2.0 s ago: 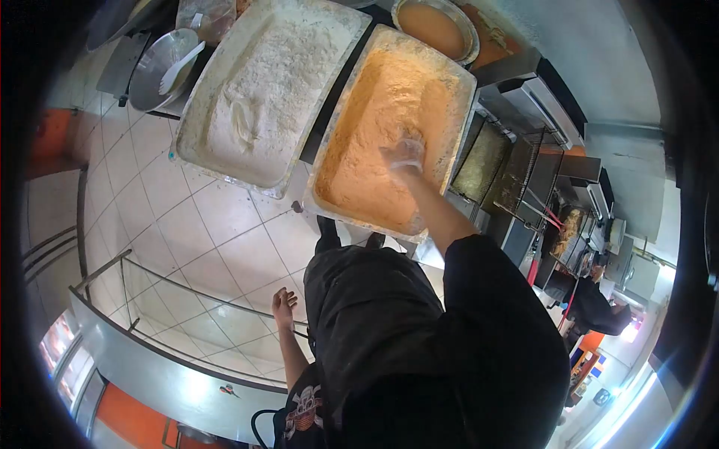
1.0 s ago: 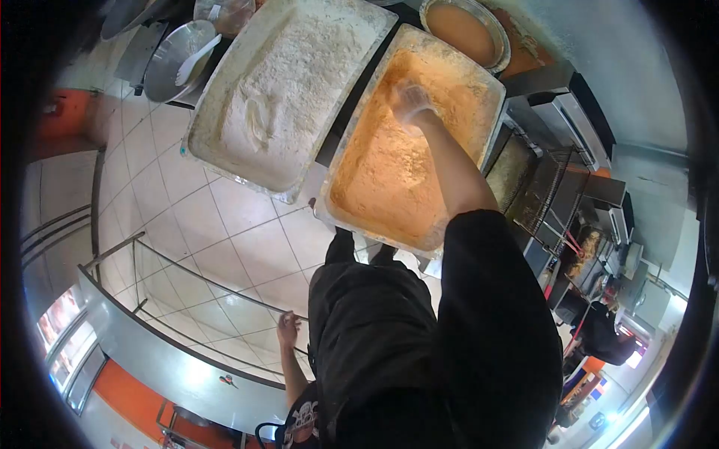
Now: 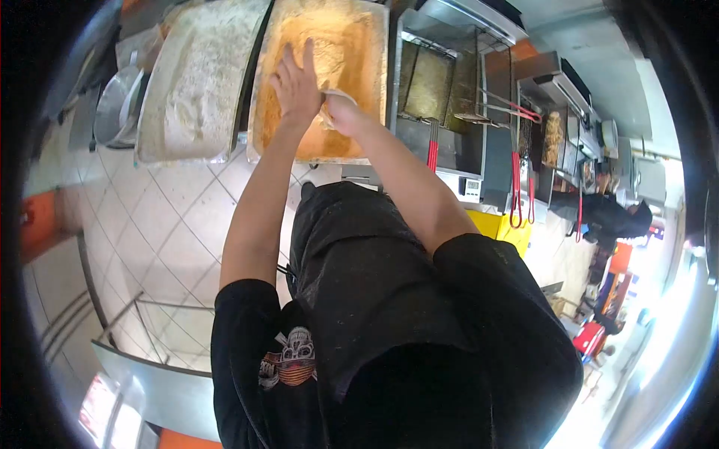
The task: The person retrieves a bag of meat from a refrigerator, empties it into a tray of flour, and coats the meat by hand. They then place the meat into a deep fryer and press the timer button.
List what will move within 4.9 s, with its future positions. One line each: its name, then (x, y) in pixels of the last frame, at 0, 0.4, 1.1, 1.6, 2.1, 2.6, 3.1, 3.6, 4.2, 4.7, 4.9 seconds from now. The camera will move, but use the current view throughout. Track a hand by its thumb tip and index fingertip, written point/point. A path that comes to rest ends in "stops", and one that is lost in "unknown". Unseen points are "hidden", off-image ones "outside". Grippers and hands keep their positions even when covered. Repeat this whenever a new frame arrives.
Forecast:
red-handled wire fryer basket of chicken pieces: (554, 139) (554, 139) (554, 139) (554, 139) (554, 139) (553, 149) (565, 143) (552, 147) (541, 145) (537, 138) (536, 136)
clear plastic glove: (335, 103) (330, 89) (317, 83) (308, 77) (308, 102) (312, 108) stops
left hand: (319, 85)/(309, 41) (339, 86)/(323, 46) (337, 85)/(319, 62) (325, 77)/(317, 64) (341, 119)/(336, 103) (411, 280)/(407, 276) (426, 259)/(423, 260) (428, 270)/(422, 271) (421, 281)/(415, 290) (420, 288)/(411, 288) (412, 292)/(403, 292)
right hand: (317, 99)/(311, 97) (363, 80)/(345, 86) (357, 79)/(343, 76) (380, 121)/(363, 106) (582, 227)/(583, 220) (576, 211)/(574, 211) (582, 213)/(580, 217) (567, 214)/(564, 219) (558, 204)/(555, 209) (549, 198)/(548, 202) (543, 195)/(542, 200)

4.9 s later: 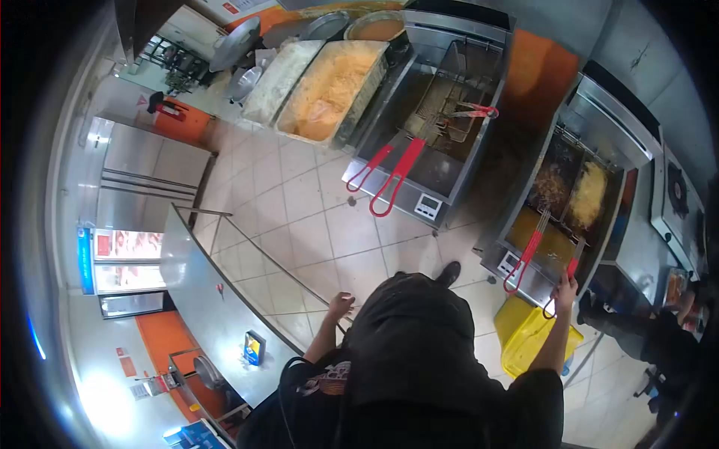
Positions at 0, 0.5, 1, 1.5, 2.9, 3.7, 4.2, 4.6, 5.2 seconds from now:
left hand: (352, 298)/(349, 295) (343, 318)/(344, 316) (321, 337)/(325, 336) (306, 345)/(306, 343) (272, 274)/(274, 273) (271, 279)/(272, 278) (274, 277)/(275, 276) stops
right hand: (563, 270)/(561, 277) (561, 286)/(568, 293) (417, 267)/(424, 264) (421, 218)/(442, 219) (399, 221)/(418, 226) (417, 222)/(423, 226) (424, 210)/(431, 217) stops

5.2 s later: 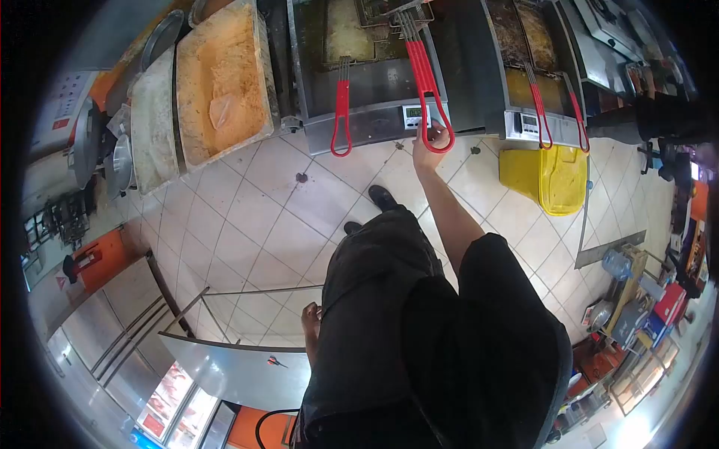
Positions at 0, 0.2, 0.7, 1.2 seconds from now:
left hand: (314, 304)/(314, 303) (313, 301)/(312, 300) (306, 295)/(308, 293) (269, 288)/(272, 286)
right hand: (423, 122)/(430, 125) (423, 122)/(431, 125) (428, 131)/(432, 129) (325, 176)/(333, 169)

